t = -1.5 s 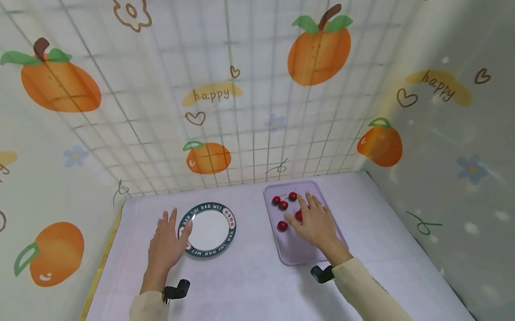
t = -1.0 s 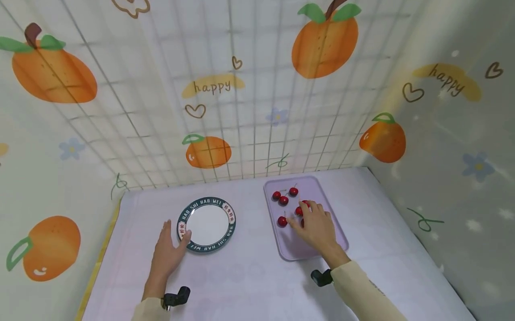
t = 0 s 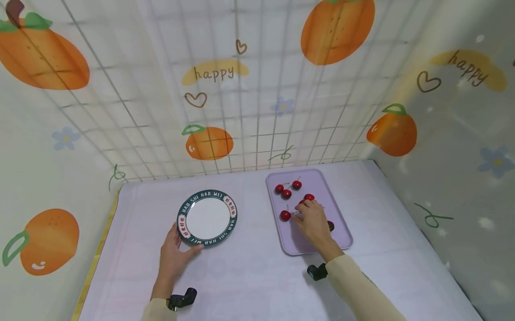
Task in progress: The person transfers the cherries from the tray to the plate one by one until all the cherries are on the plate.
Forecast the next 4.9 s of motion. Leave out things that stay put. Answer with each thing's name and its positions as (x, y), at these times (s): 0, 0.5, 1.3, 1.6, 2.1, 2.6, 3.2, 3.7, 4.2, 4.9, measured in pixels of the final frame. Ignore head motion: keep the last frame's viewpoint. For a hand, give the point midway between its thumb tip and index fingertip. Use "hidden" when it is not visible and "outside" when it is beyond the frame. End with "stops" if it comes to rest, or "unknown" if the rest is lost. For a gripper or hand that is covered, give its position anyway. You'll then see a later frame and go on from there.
red cherry: (302, 203) (301, 203) (297, 207) (295, 209) (293, 201) (275, 198) (236, 203) (213, 208) (207, 213) (210, 216)
right hand: (309, 211) (309, 211) (311, 206) (311, 203) (311, 193) (294, 190) (257, 193) (234, 199) (228, 204) (230, 208)

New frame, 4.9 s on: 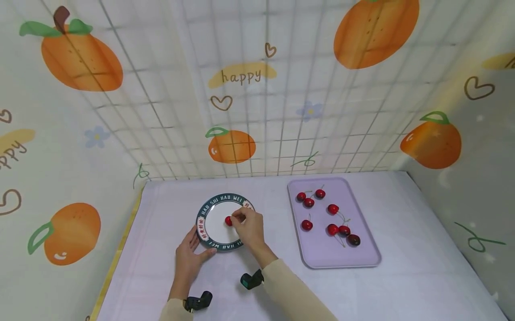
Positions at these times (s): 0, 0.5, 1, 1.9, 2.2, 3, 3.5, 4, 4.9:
right hand: (249, 214) (256, 213) (276, 209) (331, 208) (350, 209) (368, 214) (364, 216) (363, 219) (365, 214)

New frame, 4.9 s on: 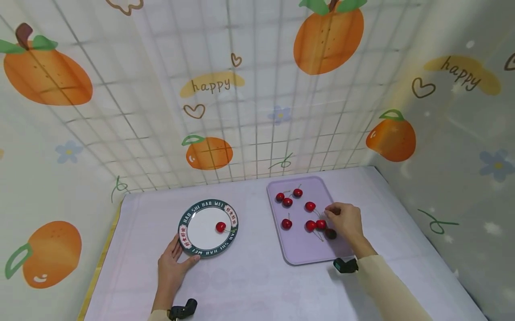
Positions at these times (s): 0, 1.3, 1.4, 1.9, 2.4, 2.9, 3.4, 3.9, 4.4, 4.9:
red cherry: (321, 225) (297, 204) (292, 203) (266, 204) (242, 210) (221, 219) (206, 231) (213, 233) (211, 227) (211, 227)
right hand: (339, 208) (319, 192) (315, 191) (289, 191) (265, 197) (243, 205) (227, 216) (229, 220) (233, 219) (252, 211)

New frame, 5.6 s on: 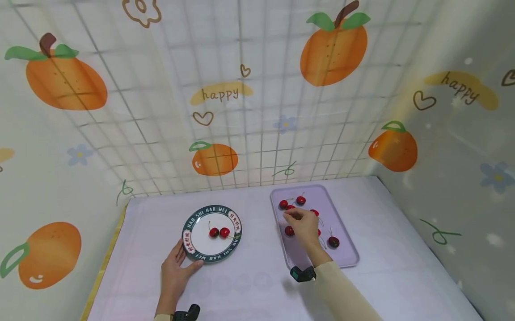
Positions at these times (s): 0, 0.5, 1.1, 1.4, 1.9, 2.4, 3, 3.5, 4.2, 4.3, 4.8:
dark red cherry: (333, 242) (333, 242) (333, 242) (334, 242) (328, 238) (333, 220) (322, 210) (300, 205) (258, 207) (254, 208) (234, 216)
right hand: (300, 211) (334, 215) (343, 223) (343, 226) (345, 221) (348, 211) (339, 199) (318, 194) (277, 200) (274, 200) (254, 208)

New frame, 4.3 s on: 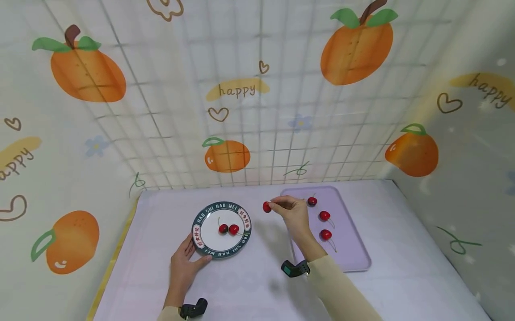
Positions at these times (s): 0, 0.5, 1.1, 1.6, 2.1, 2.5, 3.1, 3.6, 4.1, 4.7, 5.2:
dark red cherry: (266, 207) (246, 214) (242, 225) (232, 214) stops
red cherry: (324, 216) (324, 216) (324, 216) (324, 216) (324, 216) (324, 216) (324, 216) (324, 216) (325, 216) (327, 203) (317, 195)
right hand: (286, 200) (265, 207) (261, 216) (271, 212) (308, 206) (341, 209) (348, 217) (346, 219) (346, 219) (349, 207) (339, 198)

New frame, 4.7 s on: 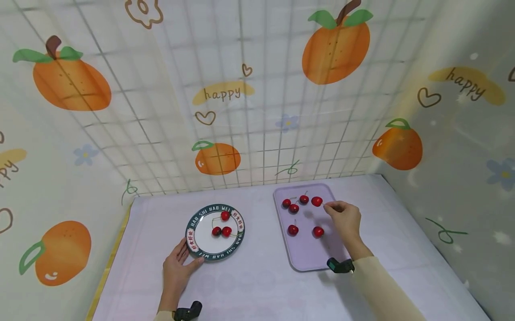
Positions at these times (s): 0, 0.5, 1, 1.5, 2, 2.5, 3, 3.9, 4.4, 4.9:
red cherry: (317, 201) (307, 193) (282, 191) (255, 198) (238, 207) (230, 214) (225, 221) stops
right hand: (339, 203) (329, 195) (306, 193) (280, 199) (263, 205) (254, 212) (250, 216) (249, 217) (261, 202) (298, 199)

